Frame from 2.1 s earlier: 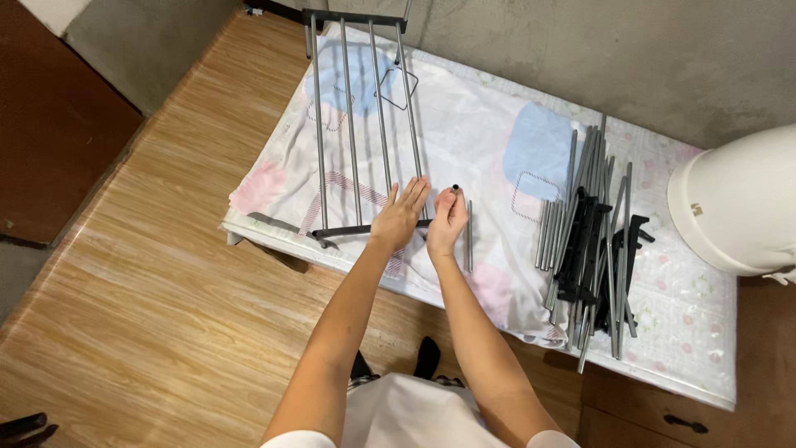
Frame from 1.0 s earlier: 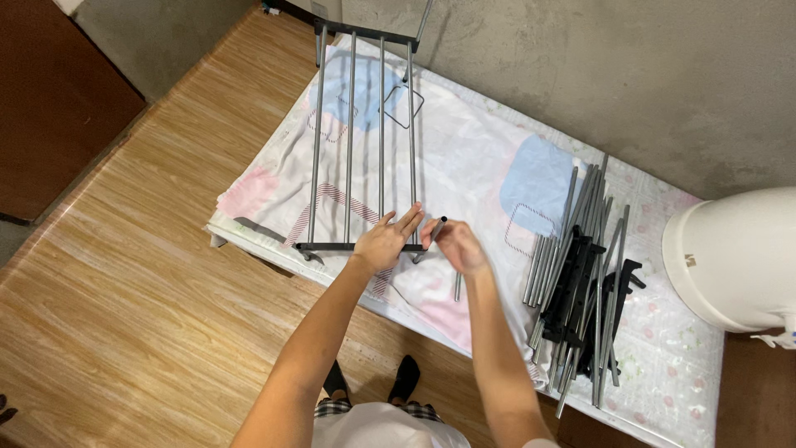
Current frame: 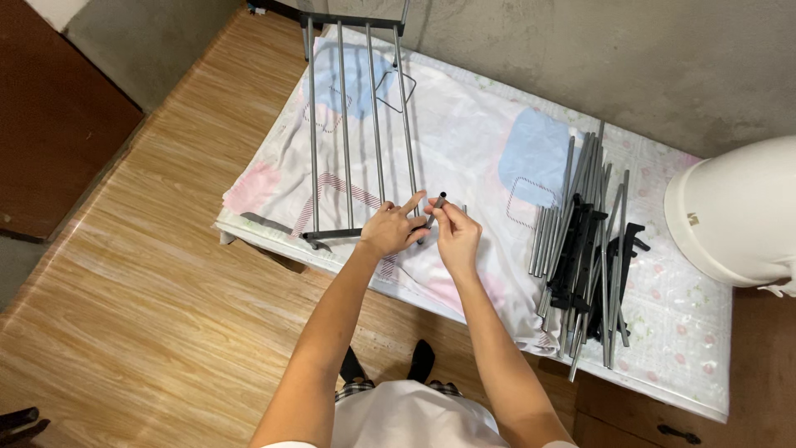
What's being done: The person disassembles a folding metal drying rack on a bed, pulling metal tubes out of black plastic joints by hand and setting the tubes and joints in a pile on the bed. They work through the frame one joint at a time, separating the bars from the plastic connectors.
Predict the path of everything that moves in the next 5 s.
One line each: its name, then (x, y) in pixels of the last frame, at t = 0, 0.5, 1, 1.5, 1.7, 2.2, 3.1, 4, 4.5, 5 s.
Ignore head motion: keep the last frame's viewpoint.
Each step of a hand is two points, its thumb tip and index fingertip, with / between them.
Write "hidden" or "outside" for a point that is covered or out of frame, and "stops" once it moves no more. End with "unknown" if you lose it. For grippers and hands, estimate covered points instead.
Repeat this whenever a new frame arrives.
left hand: (426, 234)/(419, 223) (418, 241)/(424, 225) (431, 240)/(432, 224) (420, 236)/(423, 227) (425, 240)/(421, 230) (430, 237)/(425, 224) (432, 238)/(423, 227) (433, 239)/(423, 227) (432, 237)/(421, 226) (433, 224)/(435, 209)
right hand: (437, 209)/(432, 201) (439, 201)/(432, 216) (442, 194)/(437, 215) (449, 193)/(436, 205) (451, 198)/(440, 213) (446, 187)/(433, 205) (453, 185)/(443, 203) (464, 198)/(448, 187) (447, 208)/(448, 193) (448, 193)/(445, 191)

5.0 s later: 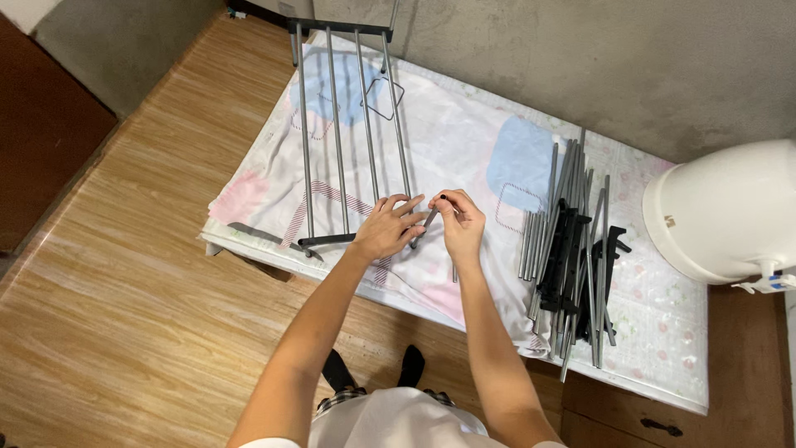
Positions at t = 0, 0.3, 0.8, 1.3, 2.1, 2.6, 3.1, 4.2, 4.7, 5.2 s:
metal rack shelf with black end brackets: (353, 132) (351, 133) (347, 135) (348, 133) (351, 133) (357, 134) (357, 122) (373, 130) (369, 117) (360, 128)
gray metal tube: (433, 214) (434, 215) (424, 219) (419, 215) (430, 215) (433, 217) (439, 204) (468, 183) (457, 174) (434, 171)
short metal tube with black cap: (415, 240) (415, 240) hidden hidden hidden hidden hidden (435, 244) (418, 246) (420, 241)
left hand: (423, 230)/(425, 215) (432, 216)/(439, 208) (427, 201)/(449, 217) (422, 200)/(427, 219) (418, 240)/(416, 223) (413, 242)/(415, 234) (418, 233)/(414, 227) (440, 223)/(434, 221) (429, 220)/(419, 218) (421, 216)/(414, 213)
right hand: (439, 199)/(436, 198) (445, 214)/(449, 204) (403, 239)/(404, 231) (407, 241)/(407, 229) (436, 216)/(448, 207) (450, 197)/(444, 196) (467, 174)/(446, 188) (486, 156)/(466, 173) (490, 133)/(469, 161) (448, 145)/(433, 147)

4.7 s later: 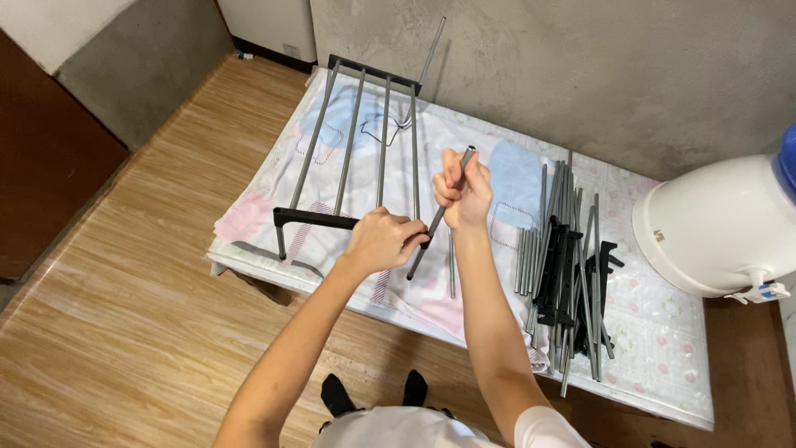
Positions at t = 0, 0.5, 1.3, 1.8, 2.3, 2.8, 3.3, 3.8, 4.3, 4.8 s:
metal rack shelf with black end brackets: (367, 143) (358, 153) (360, 154) (365, 149) (359, 153) (366, 154) (358, 158) (361, 157) (365, 167) (365, 164)
gray metal tube: (450, 193) (426, 193) (428, 196) (438, 182) (419, 193) (436, 195) (416, 204) (425, 202) (407, 184) (476, 269)
left hand: (425, 238)/(415, 236) (418, 234)/(411, 232) (419, 236)/(410, 235) (422, 230)/(422, 223) (414, 237)/(407, 236) (418, 240)/(421, 231) (414, 247)/(409, 243) (419, 245)/(412, 241) (419, 267)/(416, 259) (419, 270)/(419, 263)
right hand: (479, 154)/(461, 181) (441, 167)/(427, 169) (439, 169)/(431, 190) (443, 190)/(428, 197) (433, 184)/(425, 213) (439, 199)/(431, 200) (426, 199)/(421, 224) (422, 207)/(416, 212) (419, 175)/(399, 188) (467, 285)/(479, 270)

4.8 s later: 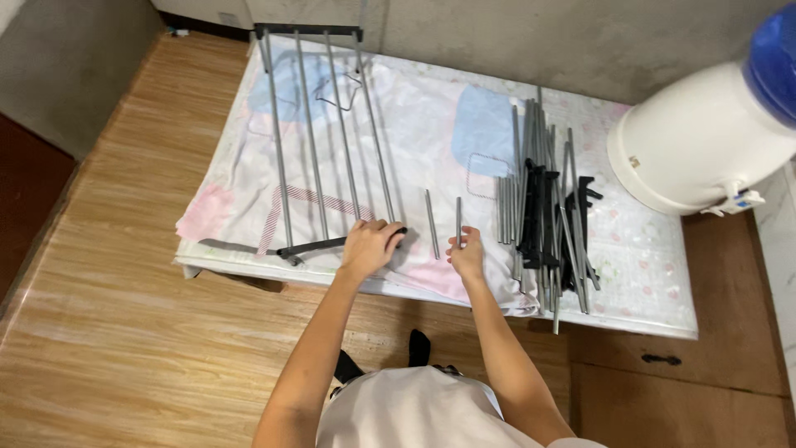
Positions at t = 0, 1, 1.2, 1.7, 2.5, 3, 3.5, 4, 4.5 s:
metal rack shelf with black end brackets: (327, 134) (326, 131) (326, 132) (322, 124) (306, 120) (317, 128) (301, 123) (311, 127) (303, 122)
gray metal tube: (459, 224) (487, 205) stops
gray metal tube: (432, 224) (466, 218) (494, 204) (497, 211) stops
short metal tube with black cap: (406, 238) (411, 229) (410, 230) (413, 216) (404, 200) (388, 223) (407, 188) (396, 217) (405, 202)
left hand: (402, 235)/(401, 228) (404, 224)/(405, 213) (404, 226)/(406, 213) (399, 205)/(398, 193) (383, 182)/(376, 178) (382, 200)/(373, 192) (375, 172)/(370, 171) (378, 195)/(371, 192) (371, 177)/(366, 175)
right hand: (454, 241)/(463, 224) (480, 226)/(483, 198) (477, 235)/(478, 208) (406, 208)/(407, 205) (393, 189)/(394, 205) (392, 204)/(395, 229) (391, 181)/(394, 172) (396, 201)/(399, 221) (387, 196)/(389, 184)

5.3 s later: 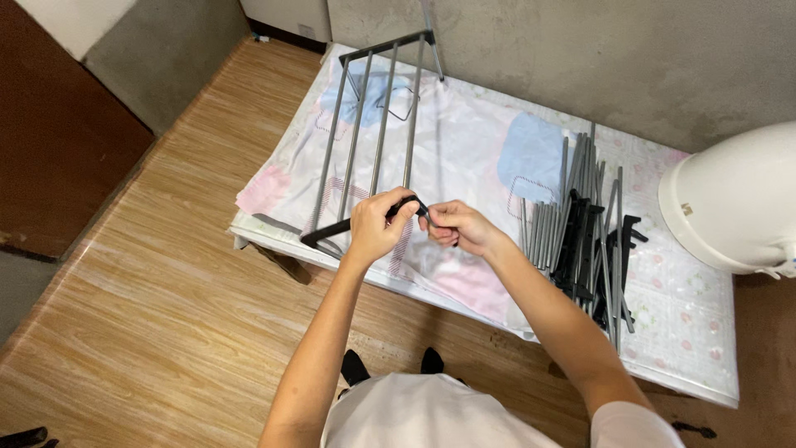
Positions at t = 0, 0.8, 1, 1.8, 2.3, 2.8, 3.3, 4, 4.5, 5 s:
metal rack shelf with black end brackets: (369, 131) (376, 131) (375, 134) (366, 115) (373, 131) (359, 123) (360, 129) (346, 134) (354, 139) (352, 139)
short metal tube with black cap: (440, 229) (445, 231) (442, 233) (458, 192) (443, 229) (442, 188) (438, 203) (431, 202) (438, 225) (438, 222)
left hand: (418, 203)/(413, 199) (430, 201)/(422, 201) (426, 204)/(418, 203) (417, 177)/(417, 178) (419, 205)/(415, 202) (401, 185)/(405, 186) (398, 196)/(400, 195) (405, 225)/(393, 214) (417, 240)/(410, 226) (416, 238)/(408, 224)
right hand: (428, 210)/(424, 228) (442, 209)/(441, 227) (435, 213)/(430, 229) (435, 184)/(443, 185) (436, 213)/(441, 234) (423, 192)/(429, 181) (419, 199)/(420, 211) (409, 212)/(414, 208) (419, 231)/(427, 229) (410, 227)/(430, 240)

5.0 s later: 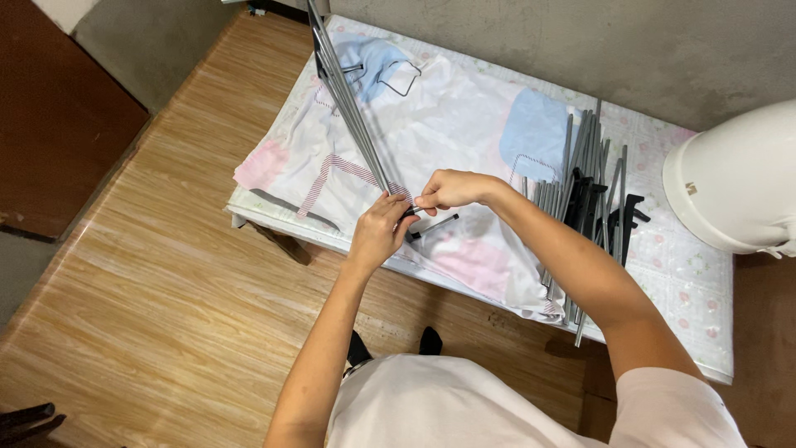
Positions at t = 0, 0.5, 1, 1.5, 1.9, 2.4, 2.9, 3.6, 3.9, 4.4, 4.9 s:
metal rack shelf with black end brackets: (352, 115) (349, 115) (346, 111) (350, 112) (351, 116) (332, 121) (336, 100) (349, 106) (345, 104) (339, 103) (336, 98)
short metal tube with black cap: (439, 200) (438, 203) (434, 209) (439, 200) (437, 205) (446, 193) (451, 194) (485, 243) (518, 210) stops
left hand: (416, 217)/(409, 203) (410, 220)/(402, 208) (410, 225)/(403, 212) (416, 218)/(407, 207) (415, 221)/(408, 209) (389, 217)/(384, 209) (394, 170)/(390, 164) (422, 195)/(416, 186) (411, 197)/(395, 167) (398, 185)/(381, 153) (392, 177)/(369, 140)
right hand: (410, 205)/(431, 219) (415, 212)/(417, 204) (417, 210)/(425, 222) (420, 216)/(421, 206) (417, 213)/(422, 213) (446, 203)/(438, 197) (446, 200)/(444, 189) (481, 240)/(485, 221) (515, 221)/(537, 192) (412, 257)/(414, 239) (433, 229)/(431, 211)

